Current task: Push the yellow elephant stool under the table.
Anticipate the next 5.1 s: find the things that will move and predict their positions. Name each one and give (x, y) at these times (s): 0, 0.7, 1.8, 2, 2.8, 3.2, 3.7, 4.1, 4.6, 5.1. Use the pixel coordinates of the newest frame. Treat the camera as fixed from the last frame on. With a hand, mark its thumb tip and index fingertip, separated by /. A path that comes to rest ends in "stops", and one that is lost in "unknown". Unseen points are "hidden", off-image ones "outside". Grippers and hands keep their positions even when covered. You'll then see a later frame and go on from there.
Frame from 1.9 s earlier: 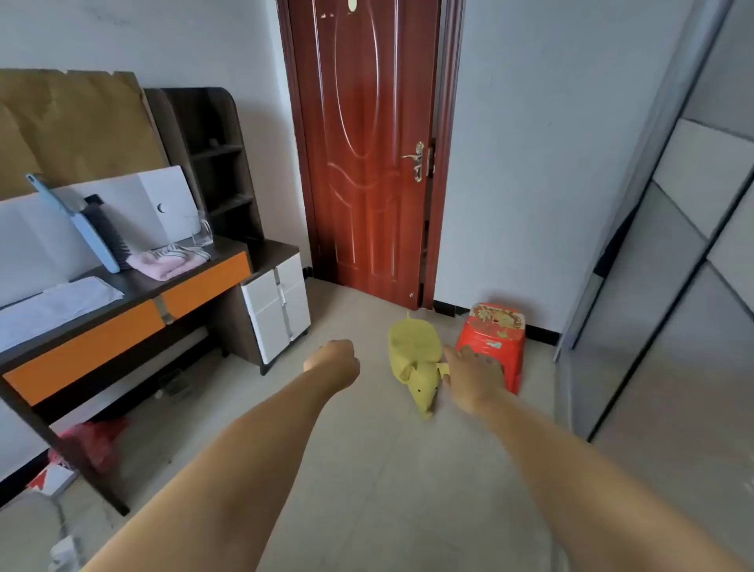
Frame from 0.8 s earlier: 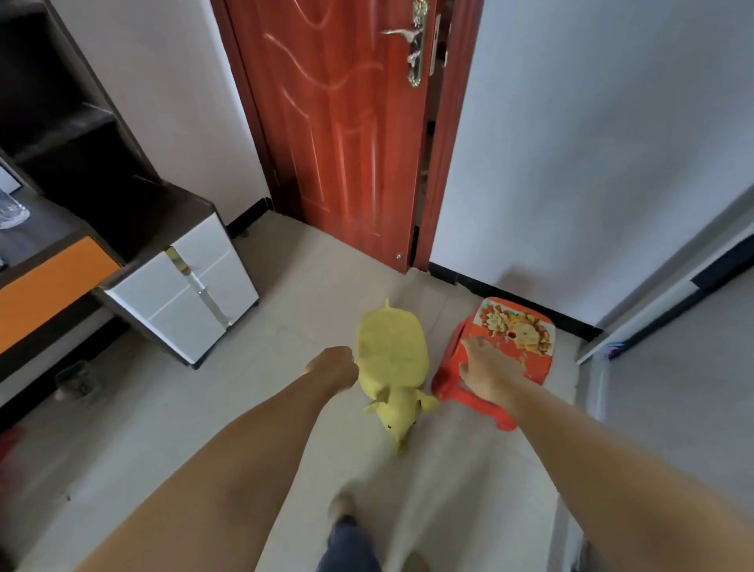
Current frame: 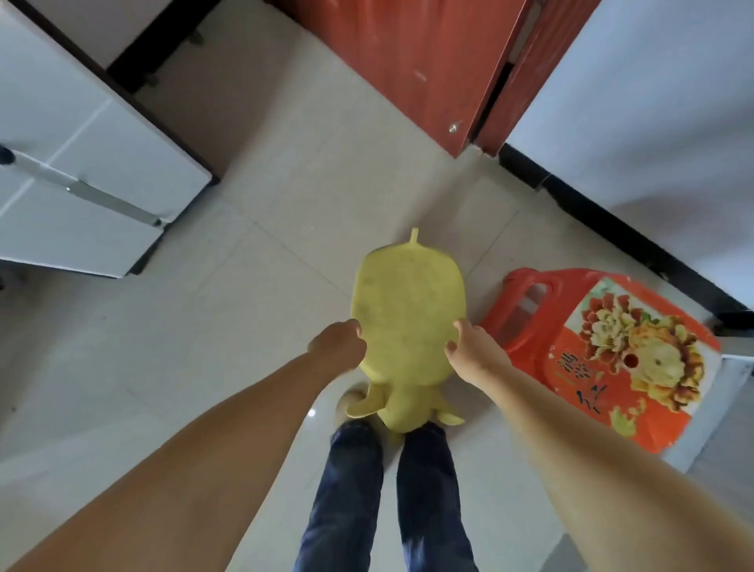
yellow elephant stool: (409, 323) (410, 316) (205, 425) (128, 490) outside outside outside outside outside outside
left hand: (353, 338)/(355, 327) (367, 321)/(355, 302) (105, 514)/(105, 485) outside/(21, 567) outside outside outside outside outside outside
right hand: (450, 338)/(457, 321) (447, 315)/(462, 313) (225, 405)/(241, 368) (134, 467)/(156, 425) outside outside outside outside outside outside

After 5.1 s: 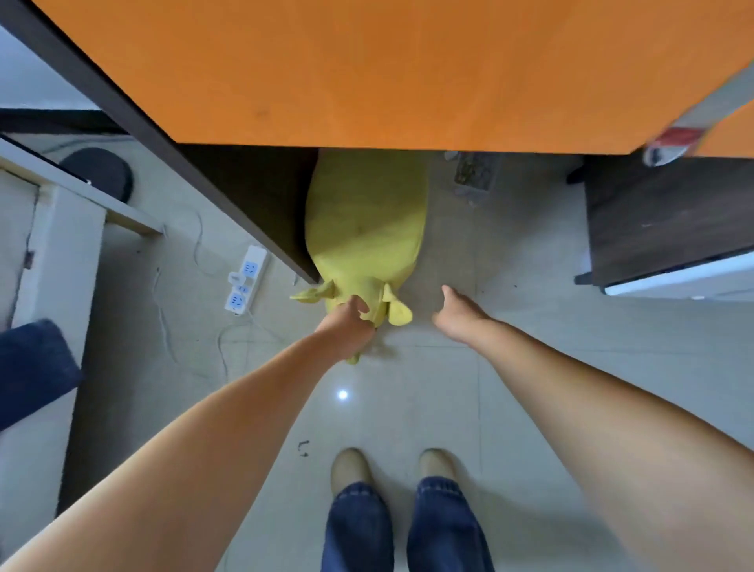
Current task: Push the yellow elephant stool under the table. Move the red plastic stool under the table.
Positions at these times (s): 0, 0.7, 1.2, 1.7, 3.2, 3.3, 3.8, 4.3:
left hand: (361, 324)/(366, 307) (690, 476)/(667, 458) outside unknown
right hand: (437, 310)/(447, 285) outside outside unknown

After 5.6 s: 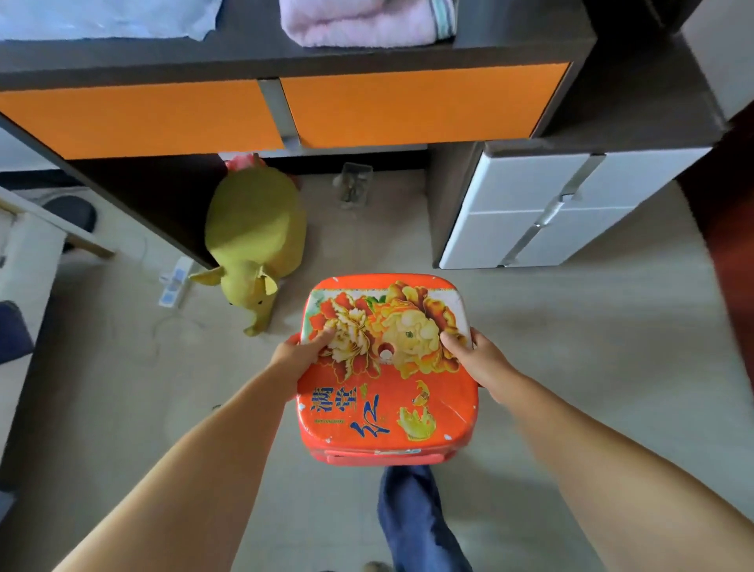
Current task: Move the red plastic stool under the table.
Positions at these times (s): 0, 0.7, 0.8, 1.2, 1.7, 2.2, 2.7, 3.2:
red plastic stool with flower print: (388, 360) (371, 295) (370, 296) (369, 295) (367, 256) (360, 205) (357, 185) (357, 185)
left hand: (339, 328)/(326, 340) (335, 278)/(326, 286) (335, 280)/(326, 288) (335, 309)/(326, 323) (335, 279)/(329, 283) (326, 224)/(325, 219) (371, 222)/(374, 221) (536, 123)/(518, 138)
right hand: (439, 330)/(445, 334) (407, 282)/(414, 282) (407, 284)/(414, 283) (403, 304)/(417, 317) (406, 280)/(409, 285) (393, 229)/(401, 226) (415, 248)/(418, 252) (623, 195)/(647, 200)

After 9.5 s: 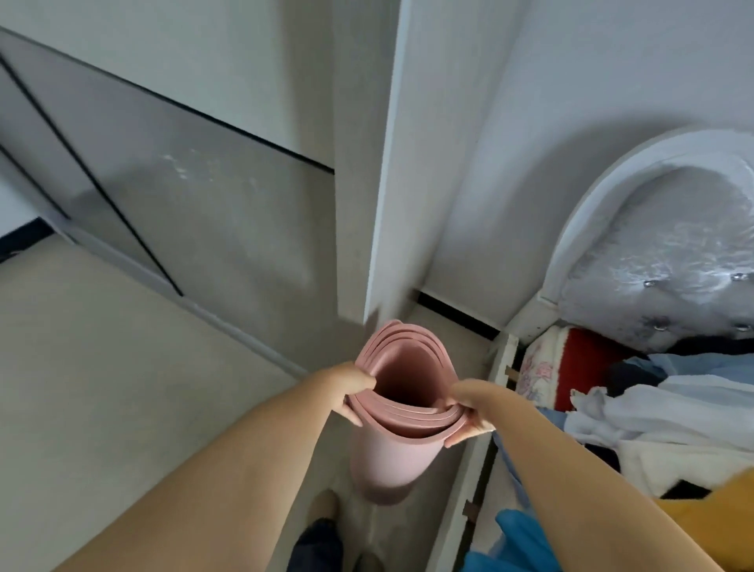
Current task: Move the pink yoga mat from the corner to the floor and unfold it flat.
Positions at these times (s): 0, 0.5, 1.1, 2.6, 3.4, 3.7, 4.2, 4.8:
pink yoga mat: (401, 407) (271, 442) outside outside outside outside outside (30, 316)
left hand: (373, 388)/(364, 382) (204, 490)/(209, 469) outside outside outside outside outside outside
right hand: (449, 415)/(440, 414) (304, 458)/(296, 449) outside outside outside outside outside outside/(0, 367)

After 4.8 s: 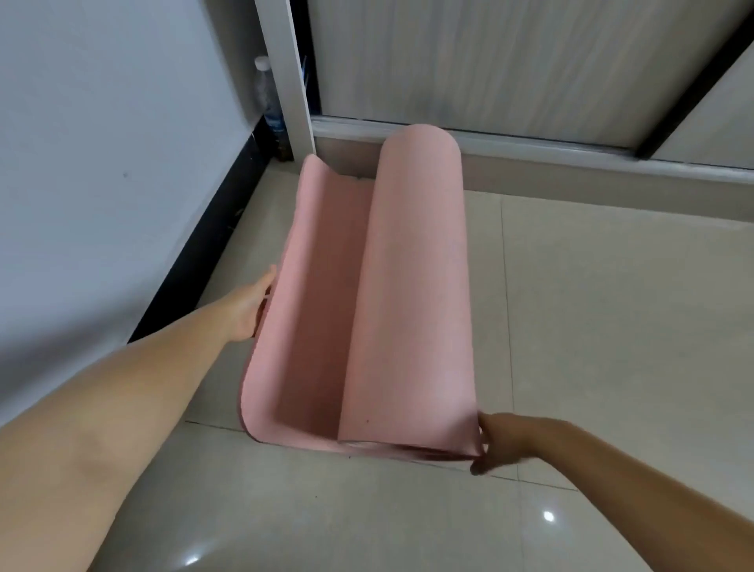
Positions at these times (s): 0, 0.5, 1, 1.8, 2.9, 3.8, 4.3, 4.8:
pink yoga mat: (389, 301) (361, 313) (345, 324) (434, 342) (552, 339) (629, 336) (721, 370) outside
left hand: (291, 267)/(304, 297) (254, 318)/(225, 311) (306, 290)/(298, 285) (479, 342)/(474, 359) (636, 346)/(601, 348) (712, 350)/(716, 352) outside outside
right hand: (472, 465)/(464, 401) (423, 318)/(449, 316) (396, 332)/(423, 323) (623, 393)/(604, 390) outside/(729, 402) outside outside outside

